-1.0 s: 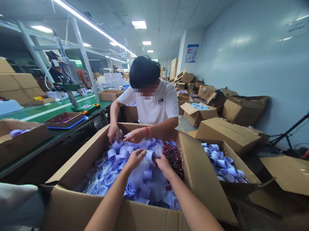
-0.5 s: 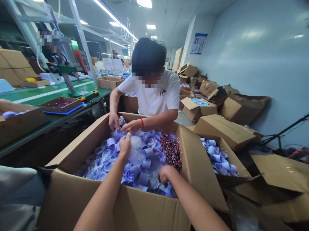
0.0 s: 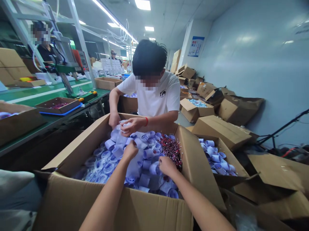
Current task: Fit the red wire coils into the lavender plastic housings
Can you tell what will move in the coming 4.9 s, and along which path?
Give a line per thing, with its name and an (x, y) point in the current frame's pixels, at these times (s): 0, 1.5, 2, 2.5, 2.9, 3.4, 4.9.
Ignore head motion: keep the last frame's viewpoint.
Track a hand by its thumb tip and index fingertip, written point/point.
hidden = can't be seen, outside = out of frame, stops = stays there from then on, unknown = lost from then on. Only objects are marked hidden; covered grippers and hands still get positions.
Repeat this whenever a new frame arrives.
bunch of clear plastic bags: (136, 164) (134, 146) (136, 163) (135, 165) (140, 158) (136, 151) (130, 162)
left hand: (136, 151)/(138, 147) (126, 132)/(125, 139) (141, 147)/(140, 147) (143, 146)/(143, 145) (139, 140)/(139, 143) (137, 138)/(136, 143) (127, 145)/(125, 145)

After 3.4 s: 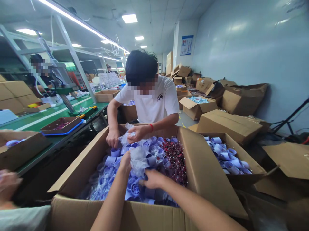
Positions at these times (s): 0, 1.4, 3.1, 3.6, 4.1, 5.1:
bunch of clear plastic bags: (139, 161) (134, 173) (138, 177) (137, 175) (138, 178) (140, 180)
left hand: (138, 147)/(138, 152) (129, 156)/(127, 156) (124, 153)/(128, 157) (118, 156)/(123, 161) (131, 162)/(131, 162) (140, 157)/(139, 158)
right hand: (141, 186)/(141, 177) (154, 154)/(155, 160) unknown

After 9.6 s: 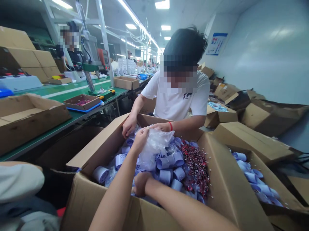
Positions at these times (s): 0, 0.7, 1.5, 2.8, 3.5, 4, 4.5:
bunch of clear plastic bags: (154, 146) (153, 148) (160, 160) (159, 159) (169, 153) (163, 151) (167, 161)
bagged lavender housings: hidden (183, 144) (176, 146) hidden hidden hidden hidden
bagged lavender housings: hidden hidden hidden hidden hidden (170, 183) (177, 148)
left hand: (150, 127)/(147, 134) (155, 135)/(154, 134) (164, 144)/(166, 145) (165, 142)/(165, 145) (165, 142)/(165, 145) (160, 142)/(161, 142) (167, 151)/(171, 143)
right hand: (133, 193)/(135, 188) (185, 145)/(183, 149) (178, 147)/(177, 146) (181, 144)/(179, 139) unknown

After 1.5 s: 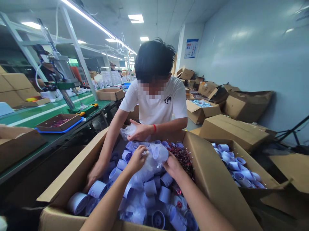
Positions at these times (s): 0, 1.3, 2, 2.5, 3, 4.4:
bunch of clear plastic bags: (144, 171) (144, 170) (152, 161) (147, 160) (151, 170) (170, 156)
bagged lavender housings: hidden hidden hidden (153, 194) (159, 155) hidden
left hand: (147, 153)/(149, 154) (147, 151)/(148, 154) (147, 151)/(147, 154) (143, 151)/(144, 151) (149, 160)/(154, 151) (169, 158)/(167, 153)
right hand: (160, 153)/(160, 152) (163, 150)/(162, 145) unknown

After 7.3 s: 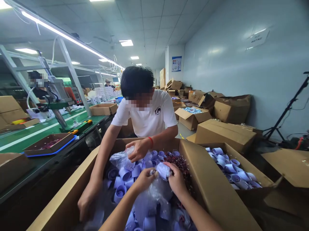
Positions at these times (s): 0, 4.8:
left hand: (158, 171)/(157, 176) (114, 208)/(116, 205)
right hand: (168, 172)/(163, 163) (136, 228)/(130, 215)

